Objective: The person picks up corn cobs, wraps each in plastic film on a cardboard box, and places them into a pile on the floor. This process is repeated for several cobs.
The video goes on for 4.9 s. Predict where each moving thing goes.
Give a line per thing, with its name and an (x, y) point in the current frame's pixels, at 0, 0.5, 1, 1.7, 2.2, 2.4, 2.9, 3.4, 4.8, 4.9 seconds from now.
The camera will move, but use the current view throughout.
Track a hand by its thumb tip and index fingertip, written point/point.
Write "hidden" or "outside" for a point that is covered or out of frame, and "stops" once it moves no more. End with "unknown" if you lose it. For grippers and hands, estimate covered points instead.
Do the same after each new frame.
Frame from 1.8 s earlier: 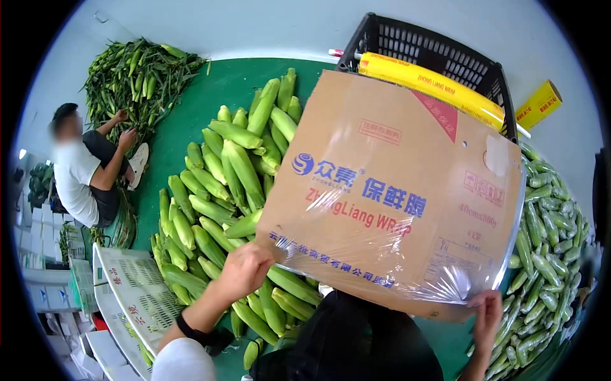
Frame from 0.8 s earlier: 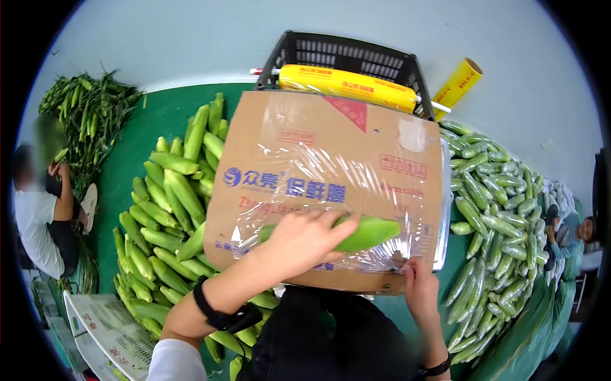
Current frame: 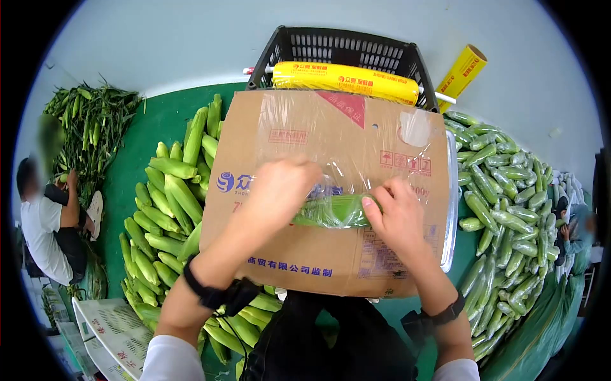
green corn cob: (329, 211) (353, 186) (327, 269) (356, 231) (381, 238) (418, 253) (454, 298) (471, 287) hidden hidden
green corn cob: (172, 264) hidden hidden hidden hidden hidden hidden hidden (189, 265) (199, 270)
clear plastic film: (329, 157) (332, 140) (345, 157) (326, 128) (326, 128) (326, 128) (326, 128) (326, 128) (324, 200) (326, 198)
left hand: (305, 191)/(307, 187) (336, 158)/(328, 115) (321, 159)/(326, 120) (324, 140)/(332, 134) (303, 214)/(305, 221) (328, 231)/(336, 253) (364, 332)/(391, 276) (371, 264)/(388, 230) (212, 275)/(190, 264) (208, 278)/(187, 273)
right hand: (365, 203)/(376, 198) (354, 211)/(351, 186) (339, 286)/(357, 256) (367, 212)/(312, 245) (451, 242)/(438, 220) (488, 241)/(467, 215) (516, 312)/(516, 268) (492, 287)/(482, 277) (418, 267)/(417, 267) (418, 265)/(416, 267)

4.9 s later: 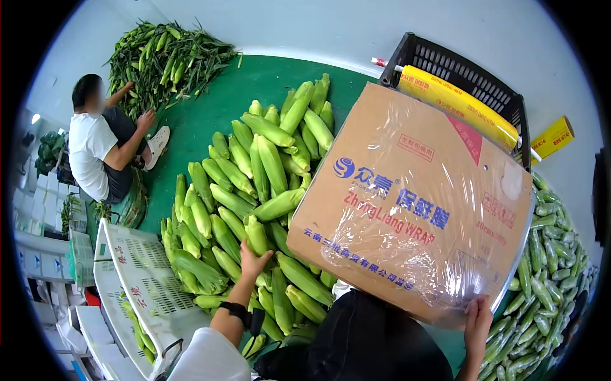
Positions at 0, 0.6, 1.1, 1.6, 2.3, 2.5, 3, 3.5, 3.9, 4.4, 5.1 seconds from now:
green corn cob: (257, 237) (430, 259) (440, 241) (448, 260) (433, 229) (408, 295) (478, 263) (458, 259) (459, 286) (492, 326) hidden
clear plastic film: (420, 214) (428, 197) (440, 189) (442, 187) (442, 163) (445, 172) (452, 158) stops
left hand: (269, 250)/(247, 238) (411, 273)/(437, 239) (403, 271)/(414, 258) (441, 268)/(445, 236) (432, 181)/(446, 139) (438, 182)/(448, 141) (487, 223)/(500, 190) (426, 211)/(424, 209) (405, 257)/(403, 285) (460, 302)/(484, 275) (383, 235)/(397, 207)
right hand: (475, 303)/(473, 304) (473, 303)/(474, 302) (459, 256)/(475, 239) (466, 251)/(470, 251) (435, 251)/(458, 228) (423, 320)/(444, 295) (474, 255)/(444, 278) (495, 262)/(481, 256) (524, 259)/(519, 251) (518, 326)/(507, 307) (495, 280)/(504, 265)

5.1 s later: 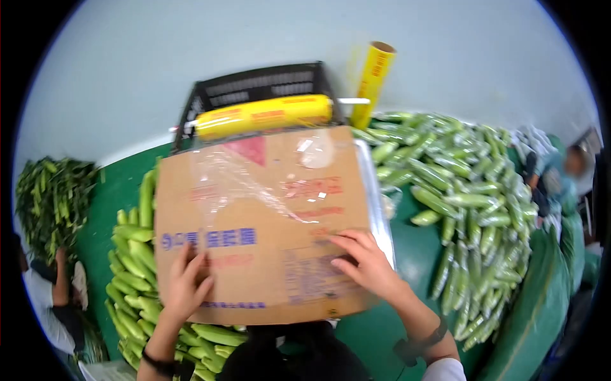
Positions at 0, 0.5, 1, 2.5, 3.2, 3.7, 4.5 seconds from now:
green corn cob: hidden hidden hidden (157, 283) (256, 281) (242, 257) (241, 247)
clear plastic film: (248, 181) (253, 173) (254, 178) (244, 237) (246, 236) (239, 215) (238, 188)
left hand: (206, 278)/(200, 252) (195, 218)/(196, 212) (213, 225)/(209, 208) (165, 297)/(154, 287) (280, 295)/(285, 263) (207, 292)/(205, 286) (233, 223)/(225, 203)
right hand: (346, 254)/(344, 234) (317, 201)/(319, 198) (331, 194)/(331, 197) (343, 301)/(344, 302) (342, 309)/(343, 304) (276, 249)/(286, 234) (258, 257)/(251, 231)

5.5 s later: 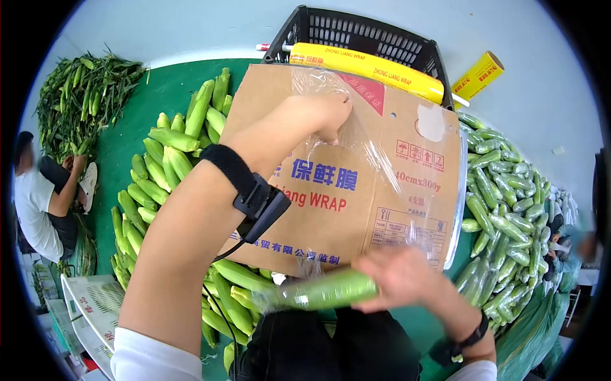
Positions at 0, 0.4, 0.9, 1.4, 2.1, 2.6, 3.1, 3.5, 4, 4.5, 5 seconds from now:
green corn cob: (329, 290) (404, 234) (378, 202) (440, 229) (465, 235) (511, 289) (521, 286) hidden hidden hidden hidden
clear plastic film: (353, 133) (353, 119) (353, 119) (353, 119) (353, 119) (353, 119) (353, 119) (353, 119) (347, 134) (334, 183) (337, 181)
left hand: (334, 138)/(346, 103) (385, 187)/(401, 151) (334, 155)/(332, 140) (351, 225)/(349, 265) (412, 283)/(408, 233) (279, 231)/(280, 201) (226, 272)/(230, 253) (288, 205)/(296, 167) (259, 144)/(261, 140) (197, 259)/(175, 248) (165, 258)/(170, 246)
right hand: (362, 294)/(365, 262) (417, 239)/(369, 248) (419, 225)/(393, 226) (503, 205)/(491, 177) (459, 263)/(429, 219) (513, 302)/(506, 290) (451, 302)/(445, 301) (431, 232)/(439, 212) (450, 191)/(449, 190) (424, 265)/(423, 265) (423, 265)/(422, 266)

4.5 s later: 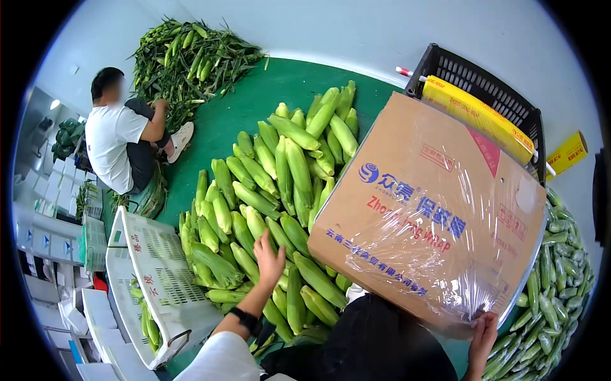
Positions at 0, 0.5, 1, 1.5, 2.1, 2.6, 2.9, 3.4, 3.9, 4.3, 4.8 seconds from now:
green corn cob: (259, 229) (264, 233) (463, 273) (455, 249) (465, 250) (453, 238) (448, 306) (480, 262) (480, 278) (482, 290) (383, 206)
clear plastic film: (434, 224) (438, 223) (455, 217) (456, 199) (463, 181) (458, 178) (467, 158) stops
left hand: (285, 249)/(268, 232) (258, 239)/(265, 229) (447, 284)/(479, 263) (387, 262)/(393, 252) (470, 229)/(477, 189) (459, 189)/(471, 161) (480, 216)/(493, 194) (467, 166)/(484, 173) (424, 219)/(421, 238) (444, 287)/(439, 269) (366, 233)/(377, 237)
right hand: (482, 319)/(481, 320) (481, 319)/(480, 320) (491, 327)/(492, 326) (476, 255)/(487, 248) (472, 257)/(489, 239) (456, 262)/(476, 240) (451, 326)/(453, 312) (485, 254)/(455, 275) (529, 288)/(517, 278) (542, 283)/(537, 259) outside

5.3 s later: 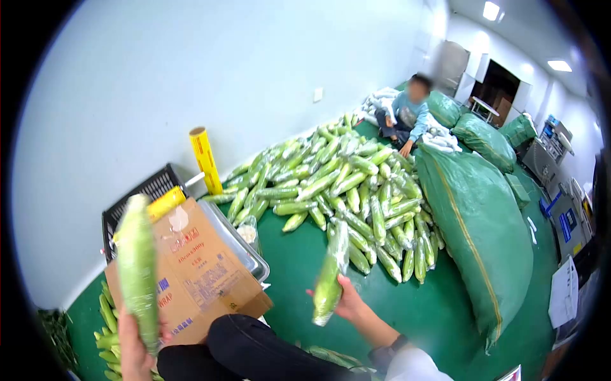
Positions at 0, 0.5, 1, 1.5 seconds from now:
green corn cob: (138, 271) (288, 283) (375, 185) (389, 143)
plastic-wrapped corn cob: (331, 271) (332, 262) (367, 183) (377, 143)
left hand: (122, 310)/(140, 296) (232, 312)/(241, 283) (165, 238)/(165, 237) (155, 250)/(153, 246)
right hand: (340, 279)/(322, 274) (361, 259)/(312, 237) (382, 170)/(374, 174) (377, 149)/(387, 145)

